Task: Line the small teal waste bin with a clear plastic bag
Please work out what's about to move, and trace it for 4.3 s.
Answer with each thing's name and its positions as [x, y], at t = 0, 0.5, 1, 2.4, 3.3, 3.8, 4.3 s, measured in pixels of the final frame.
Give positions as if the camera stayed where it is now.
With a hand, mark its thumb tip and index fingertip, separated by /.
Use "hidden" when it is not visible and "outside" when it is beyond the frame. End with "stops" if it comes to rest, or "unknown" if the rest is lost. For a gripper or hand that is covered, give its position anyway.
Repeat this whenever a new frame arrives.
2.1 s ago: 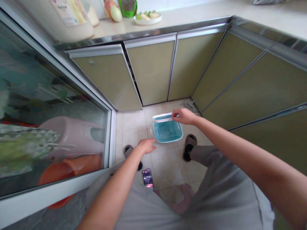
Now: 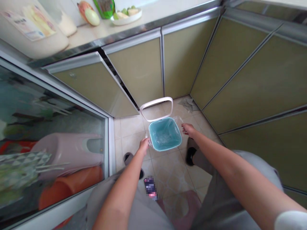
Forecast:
clear plastic bag: [165, 134] [165, 140] [176, 178] [175, 191] [170, 178] [162, 176] [162, 175]
left hand: [150, 138]/[150, 139] [143, 141]/[144, 143] [135, 191]/[139, 188] unknown
right hand: [182, 125]/[182, 126] [185, 123]/[188, 127] [225, 183]/[230, 186] [192, 146]/[195, 149] [195, 139]/[196, 142] [172, 108]/[174, 99] [172, 132]/[172, 128]

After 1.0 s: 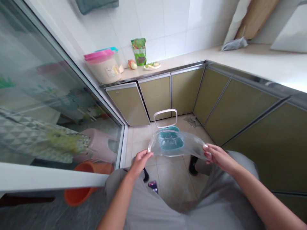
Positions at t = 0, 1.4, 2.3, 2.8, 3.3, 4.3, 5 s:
clear plastic bag: [176, 144] [177, 178] [173, 168] [168, 162] [169, 161] [172, 164] [172, 164]
right hand: [202, 146]/[207, 153] [192, 146]/[194, 147] [194, 142]/[195, 145] [177, 116]/[178, 111] [176, 132]/[176, 130] [187, 151]/[186, 144] [183, 148]/[183, 150]

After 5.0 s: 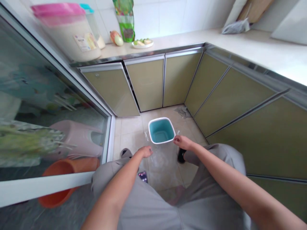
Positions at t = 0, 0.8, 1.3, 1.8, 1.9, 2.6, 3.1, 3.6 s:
left hand: [152, 153]/[151, 152] [138, 133]/[132, 144] [126, 86]/[134, 107] [139, 108]/[139, 111] [141, 123]/[141, 122] [140, 138]/[140, 138] [141, 136]/[141, 135] [141, 136]/[141, 135]
right hand: [174, 141]/[174, 143] [187, 120]/[193, 131] [188, 86]/[185, 103] [171, 108]/[177, 115] [170, 122]/[173, 127] [172, 141]/[169, 141] [172, 135]/[170, 136] [165, 107]/[163, 105]

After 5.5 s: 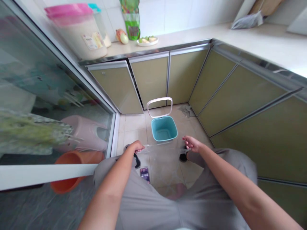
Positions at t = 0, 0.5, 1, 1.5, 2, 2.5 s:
clear plastic bag: [163, 161] [174, 99] [177, 171] [168, 146] [165, 117] [165, 122]
left hand: [147, 148]/[145, 146] [125, 30]/[130, 34] [115, 82]/[134, 90] [134, 126]/[137, 124] [133, 112]/[134, 102] [140, 123]/[139, 118]
right hand: [184, 139]/[184, 141] [237, 55]/[239, 56] [214, 179]/[212, 176] [198, 142]/[196, 138] [190, 116]/[187, 104] [189, 123]/[189, 121]

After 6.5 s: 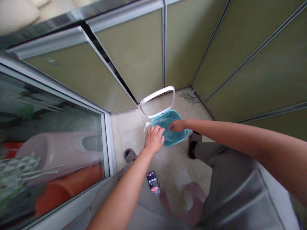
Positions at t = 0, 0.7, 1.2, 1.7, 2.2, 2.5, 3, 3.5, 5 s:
left hand: [162, 137]/[165, 130] [161, 146]/[161, 134] [164, 146]/[161, 132] [161, 145]/[159, 144] [161, 145]/[159, 144] [160, 144]/[160, 144] [158, 144]/[159, 145] [153, 142]/[155, 140] [154, 142]/[155, 142]
right hand: [173, 130]/[170, 131] [184, 139]/[178, 137] [185, 137]/[181, 139] [169, 111]/[168, 111] [170, 101]/[169, 102] [172, 100]/[170, 102] [175, 102]/[174, 103] [175, 101]/[175, 98] [181, 140]/[180, 140]

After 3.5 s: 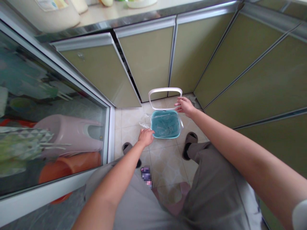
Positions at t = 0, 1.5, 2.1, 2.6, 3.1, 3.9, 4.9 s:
left hand: [152, 136]/[154, 134] [153, 136]/[154, 136] [152, 139]/[152, 139] [160, 136]/[161, 134] [158, 138]/[159, 132] [172, 140]/[175, 137] [155, 122]/[157, 116]
right hand: [176, 101]/[177, 99] [177, 137]/[176, 137] [178, 140]/[179, 140] [167, 139]/[167, 136] [169, 141]/[169, 136] [163, 119]/[161, 113] [178, 118]/[174, 115]

